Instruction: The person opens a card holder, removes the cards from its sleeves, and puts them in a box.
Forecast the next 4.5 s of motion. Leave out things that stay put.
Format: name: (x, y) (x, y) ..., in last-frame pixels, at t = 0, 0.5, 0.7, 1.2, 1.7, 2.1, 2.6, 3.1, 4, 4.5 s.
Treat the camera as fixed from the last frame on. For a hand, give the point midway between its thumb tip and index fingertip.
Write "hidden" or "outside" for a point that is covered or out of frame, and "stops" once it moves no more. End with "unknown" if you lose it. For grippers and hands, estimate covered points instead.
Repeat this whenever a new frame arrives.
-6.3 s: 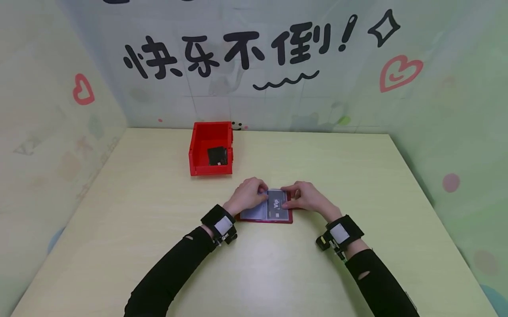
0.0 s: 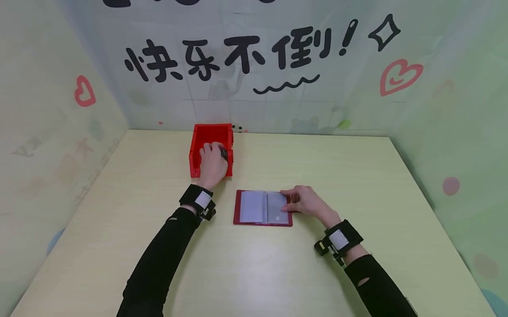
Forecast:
left hand: (221, 154) (261, 192) (267, 200) (268, 204) (267, 201) (265, 190) (260, 188) (254, 190) (264, 196) (265, 196)

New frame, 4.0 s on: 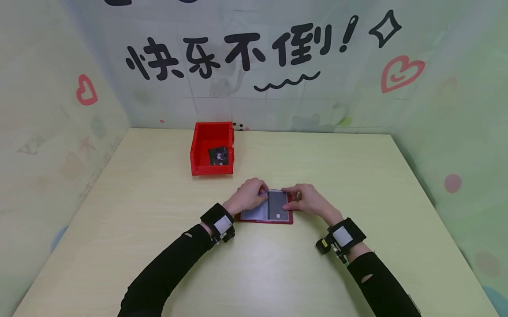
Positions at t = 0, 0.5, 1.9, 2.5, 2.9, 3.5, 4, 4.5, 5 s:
plain black card: (278, 206) (278, 206) (276, 206) (271, 206) (267, 206) (259, 203) (250, 196) (230, 173) (217, 156)
left hand: (264, 193) (265, 193) (262, 190) (255, 190) (258, 191) (255, 192) (247, 185) (227, 165) (210, 150)

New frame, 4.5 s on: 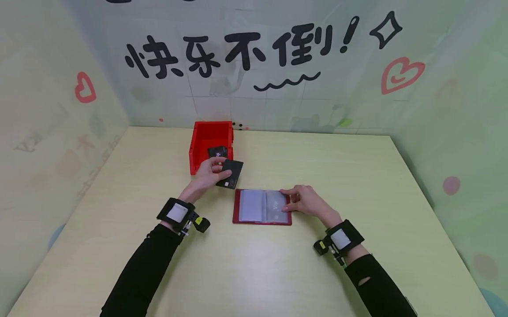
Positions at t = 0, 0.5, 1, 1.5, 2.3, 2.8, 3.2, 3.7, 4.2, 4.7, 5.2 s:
plain black card: (229, 173) (216, 155) (218, 154) (223, 155) (217, 155) stops
left hand: (226, 165) (209, 149) (214, 151) (219, 157) (258, 187) (266, 202) (265, 201) (255, 190) (256, 188) (255, 191) (255, 193)
right hand: (277, 198) (277, 199) (277, 199) (277, 199) (277, 198) (277, 199) (277, 195) (271, 190) (261, 200) (269, 200) (271, 200)

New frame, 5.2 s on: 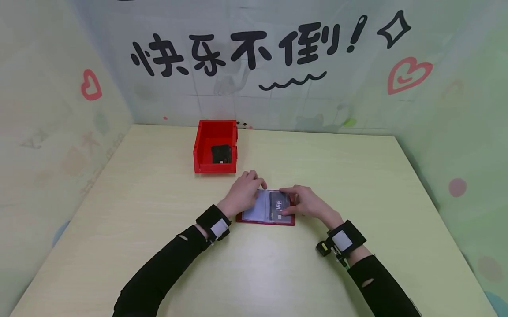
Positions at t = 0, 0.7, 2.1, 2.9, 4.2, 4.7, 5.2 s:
black VIP card: (279, 206) (279, 206) (279, 207) (279, 207) (272, 205) (263, 202) (247, 183)
left hand: (259, 192) (267, 194) (265, 194) (268, 193) (260, 200) (260, 199) (243, 176)

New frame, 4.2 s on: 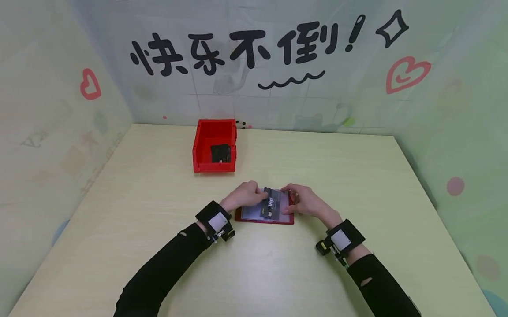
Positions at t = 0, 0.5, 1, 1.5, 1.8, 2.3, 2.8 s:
black VIP card: (271, 203) (262, 200) (246, 182) (219, 148) (217, 148) (221, 151) (226, 151)
left hand: (259, 199) (259, 198) (242, 175) (213, 145) (212, 144) (221, 153) (225, 157)

